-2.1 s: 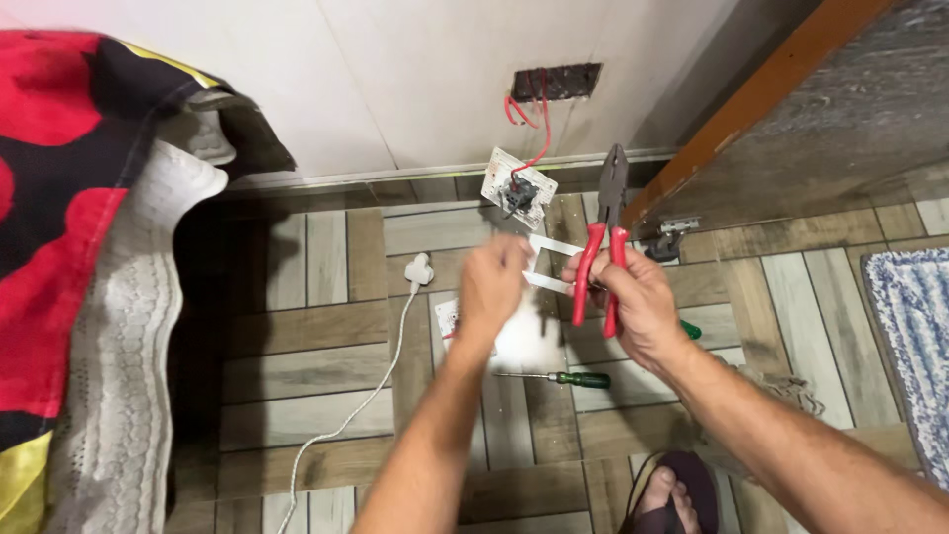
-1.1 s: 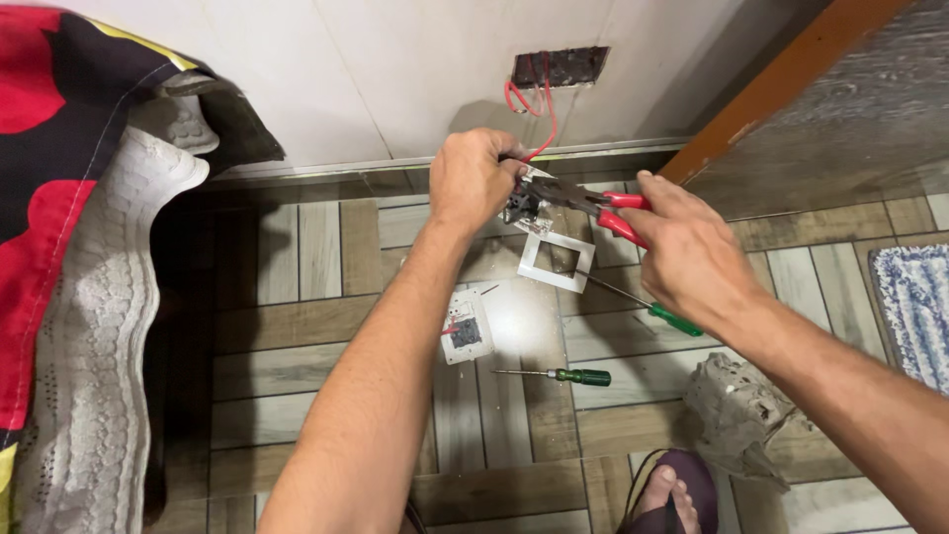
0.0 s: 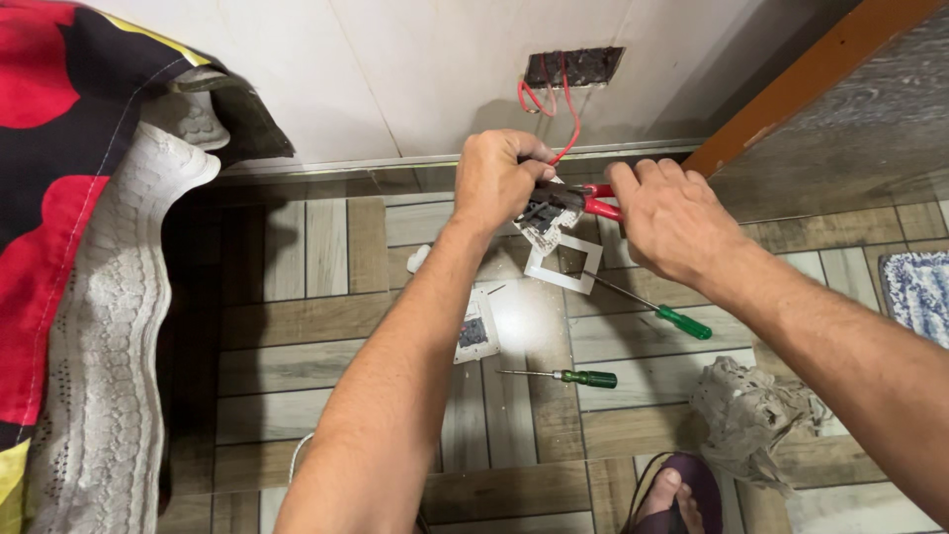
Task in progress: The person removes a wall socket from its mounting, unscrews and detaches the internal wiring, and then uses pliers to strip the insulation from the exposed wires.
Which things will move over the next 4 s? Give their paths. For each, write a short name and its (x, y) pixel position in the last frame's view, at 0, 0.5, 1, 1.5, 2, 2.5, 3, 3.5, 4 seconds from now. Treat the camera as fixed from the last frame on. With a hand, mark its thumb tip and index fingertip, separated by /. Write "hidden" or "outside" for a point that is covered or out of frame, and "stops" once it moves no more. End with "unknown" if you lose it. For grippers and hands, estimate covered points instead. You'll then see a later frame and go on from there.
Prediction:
red-handled pliers: (581, 199) (584, 201) (583, 201) (586, 202) (572, 201) (570, 199) (577, 231) (609, 268) (687, 347)
white socket with black round back: (546, 220) (552, 220) (551, 220) (557, 218) (540, 215) (535, 207) (515, 239) stops
long red wire: (574, 122) (574, 122) (571, 123) (571, 120) (560, 121) (558, 123) (554, 123) (569, 133) (601, 131)
left hand: (548, 169)/(549, 154) (548, 171)/(550, 160) (544, 171)/(548, 160) (545, 170)/(547, 159) (528, 164)/(534, 155) (523, 166)/(529, 155) (516, 165)/(524, 154) (545, 174)/(545, 165) (577, 167)/(583, 156)
right hand: (634, 210)/(624, 185) (629, 206)/(638, 196) (635, 203)/(639, 197) (637, 202)/(638, 194) (597, 227)/(615, 210) (591, 229)/(614, 223) (578, 258)/(583, 278) (622, 297)/(630, 303) (708, 381)/(728, 391)

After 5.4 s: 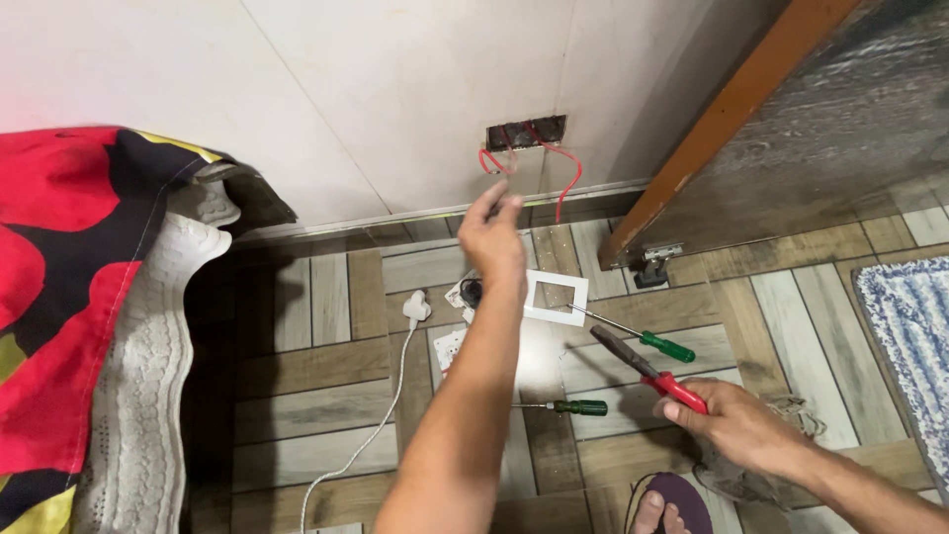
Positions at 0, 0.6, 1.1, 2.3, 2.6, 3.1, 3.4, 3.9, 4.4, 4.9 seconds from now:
red-handled pliers: (655, 378) (651, 389) (650, 391) (651, 273) (641, 255) (620, 226) (619, 218) (613, 219) stops
long red wire: (575, 163) (575, 163) (575, 163) (551, 165) (549, 167) (531, 168) stops
looped red wire: (488, 160) (454, 140) (466, 157) stops
left hand: (519, 198)/(504, 182) (464, 167)/(457, 159) (503, 187)/(500, 184) (582, 190)/(585, 182) (564, 190)/(569, 179) (537, 190)/(535, 181) (536, 192)/(535, 180) (532, 195)/(530, 183) stops
right hand: (658, 407)/(664, 408) (655, 420)/(655, 425) (654, 423)/(657, 427) (654, 311)/(654, 309) (640, 291)/(643, 280) (634, 265)/(637, 241) (638, 254)/(644, 226) (636, 251)/(646, 238) (621, 256)/(635, 241) (636, 251)/(650, 236)

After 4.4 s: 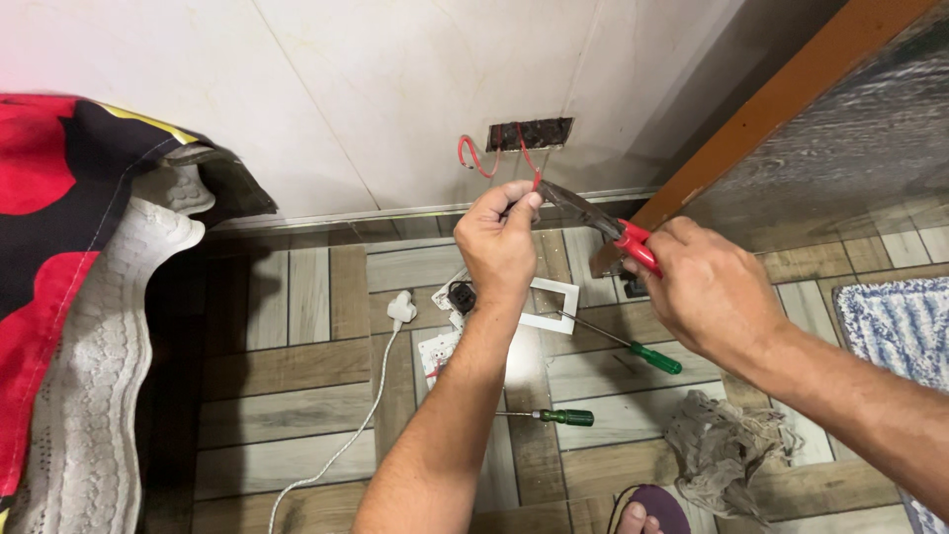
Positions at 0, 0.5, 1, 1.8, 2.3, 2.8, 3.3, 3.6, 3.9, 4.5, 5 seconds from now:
red-handled pliers: (617, 231) (621, 229) (629, 233) (614, 252) (620, 251) (619, 244) (612, 248) (609, 250) (607, 251) (635, 274) (663, 385)
long red wire: (531, 166) (531, 168) (534, 170) (533, 171) (537, 169) (538, 168) (539, 164) (539, 163) (539, 164) (528, 173) (491, 192)
left hand: (534, 196)/(532, 187) (534, 199)/(533, 188) (539, 204)/(536, 193) (536, 204)/(538, 194) (537, 207)/(538, 196) (546, 200)/(544, 191) (547, 196)/(542, 187) (547, 196)/(543, 188) (547, 194)/(545, 188) (549, 211)/(550, 210) (503, 220)/(505, 212)
right hand: (632, 267)/(646, 251) (647, 262)/(662, 246) (651, 251)/(674, 230) (625, 281)/(639, 288) (619, 282)/(636, 289) (619, 278)/(636, 282) (608, 280)/(629, 292) (604, 281)/(627, 290) (598, 276)/(628, 279) (643, 300)/(660, 310) (683, 418)/(687, 440)

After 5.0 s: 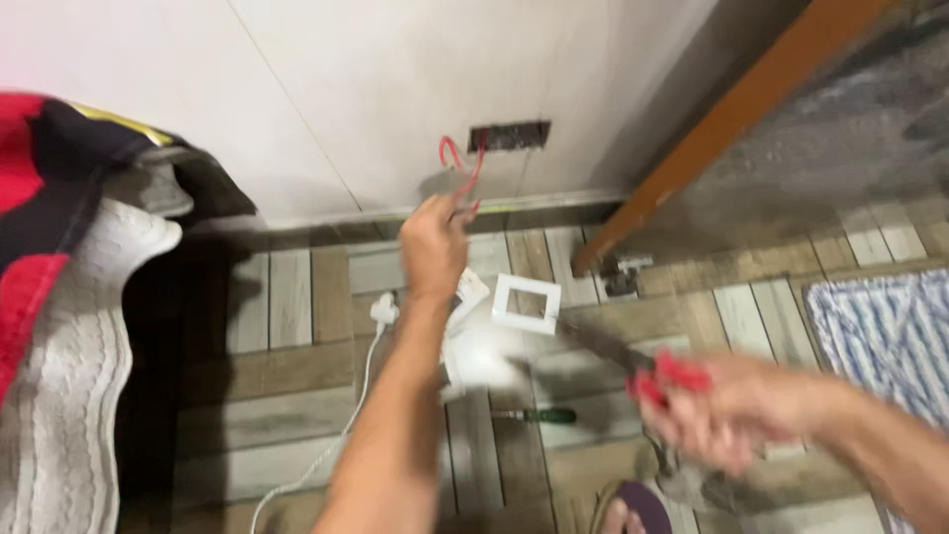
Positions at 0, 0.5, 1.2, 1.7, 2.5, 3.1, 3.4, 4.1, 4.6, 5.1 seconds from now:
red-handled pliers: (642, 371) (642, 284) (619, 231) (597, 231) (593, 246) (581, 274) (615, 257) (607, 264) (606, 253) (603, 257)
long red wire: (472, 181) (515, 167) (495, 162) (492, 164) (491, 169) (499, 163) (509, 162) stops
left hand: (483, 210)/(486, 201) (525, 200)/(523, 192) (495, 196)/(505, 187) (479, 206)/(502, 193) (489, 214)/(500, 207) (500, 200)/(506, 192) (520, 202)/(528, 193) (506, 210)/(516, 204) (493, 215)/(513, 210) (495, 216)/(513, 210)
right hand: (662, 402)/(665, 424) (641, 312)/(663, 341) (674, 261)/(665, 240) (649, 258)/(647, 235) (617, 269)/(642, 241) (578, 306)/(588, 321) (618, 290)/(640, 296) (610, 301)/(619, 300) (616, 293)/(623, 271) (617, 295)/(620, 275)

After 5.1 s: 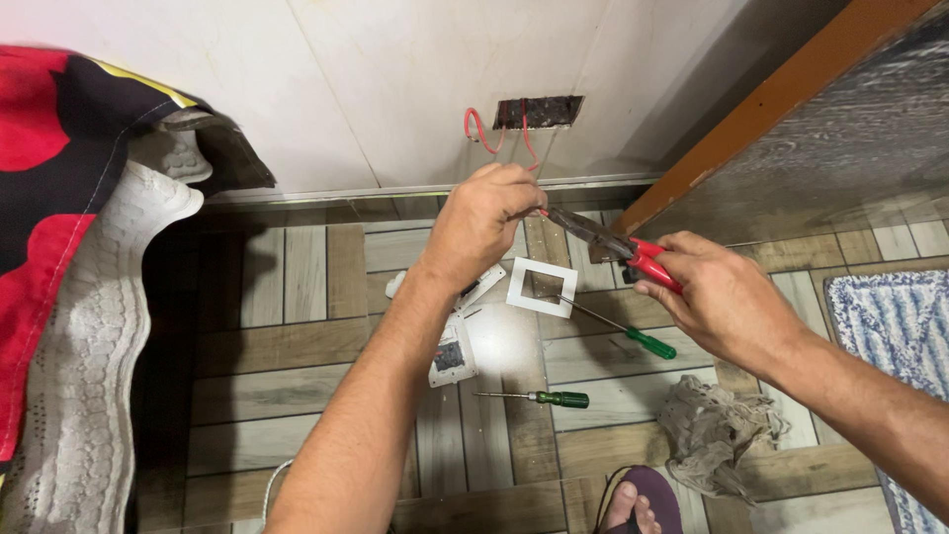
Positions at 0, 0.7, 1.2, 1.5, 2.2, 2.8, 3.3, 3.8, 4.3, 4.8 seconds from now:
red-handled pliers: (629, 251) (625, 261) (627, 264) (646, 253) (649, 261) (655, 249) (642, 242) stops
left hand: (521, 206)/(540, 200) (533, 207)/(537, 201) (548, 200)/(541, 196) (555, 196)/(551, 196) (569, 201)/(565, 193) (548, 185)/(545, 184) (553, 186)/(558, 176) stops
right hand: (641, 289)/(644, 269) (630, 291)/(665, 277) (621, 300)/(634, 309) (653, 286)/(666, 282) (662, 298)/(682, 271) (676, 299)/(652, 273) (673, 295)/(650, 256) (672, 291)/(650, 263) (668, 289)/(649, 257) (666, 279)/(650, 260)

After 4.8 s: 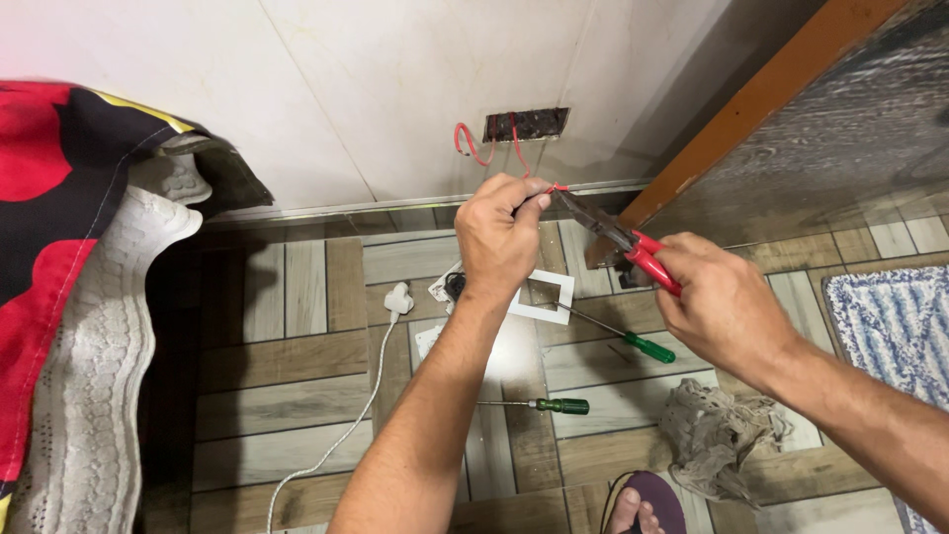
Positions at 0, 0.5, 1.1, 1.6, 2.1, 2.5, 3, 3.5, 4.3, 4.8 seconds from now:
red-handled pliers: (632, 245) (636, 240) (631, 236) (635, 249) (656, 252) (645, 275) (632, 290) (640, 281) (649, 282) (638, 271)
long red wire: (522, 166) (524, 164) (526, 164) (526, 163) (541, 163) (537, 163) (556, 163) (565, 159) (548, 171) (545, 173)
left hand: (542, 197)/(543, 182) (546, 195)/(546, 180) (544, 199)/(545, 183) (541, 201)/(543, 189) (561, 201)/(566, 189) (561, 206)/(570, 195) (549, 177)/(565, 177) (558, 180)/(568, 176) (552, 198)/(551, 188) (537, 198)/(542, 193)
right hand: (659, 282)/(642, 264) (672, 271)/(675, 264) (657, 271)/(640, 250) (677, 282)/(667, 285) (679, 312)/(674, 318) (672, 330)/(665, 323) (648, 326)/(650, 336) (674, 330)/(665, 329) (682, 333)/(662, 304) (680, 306)/(652, 287)

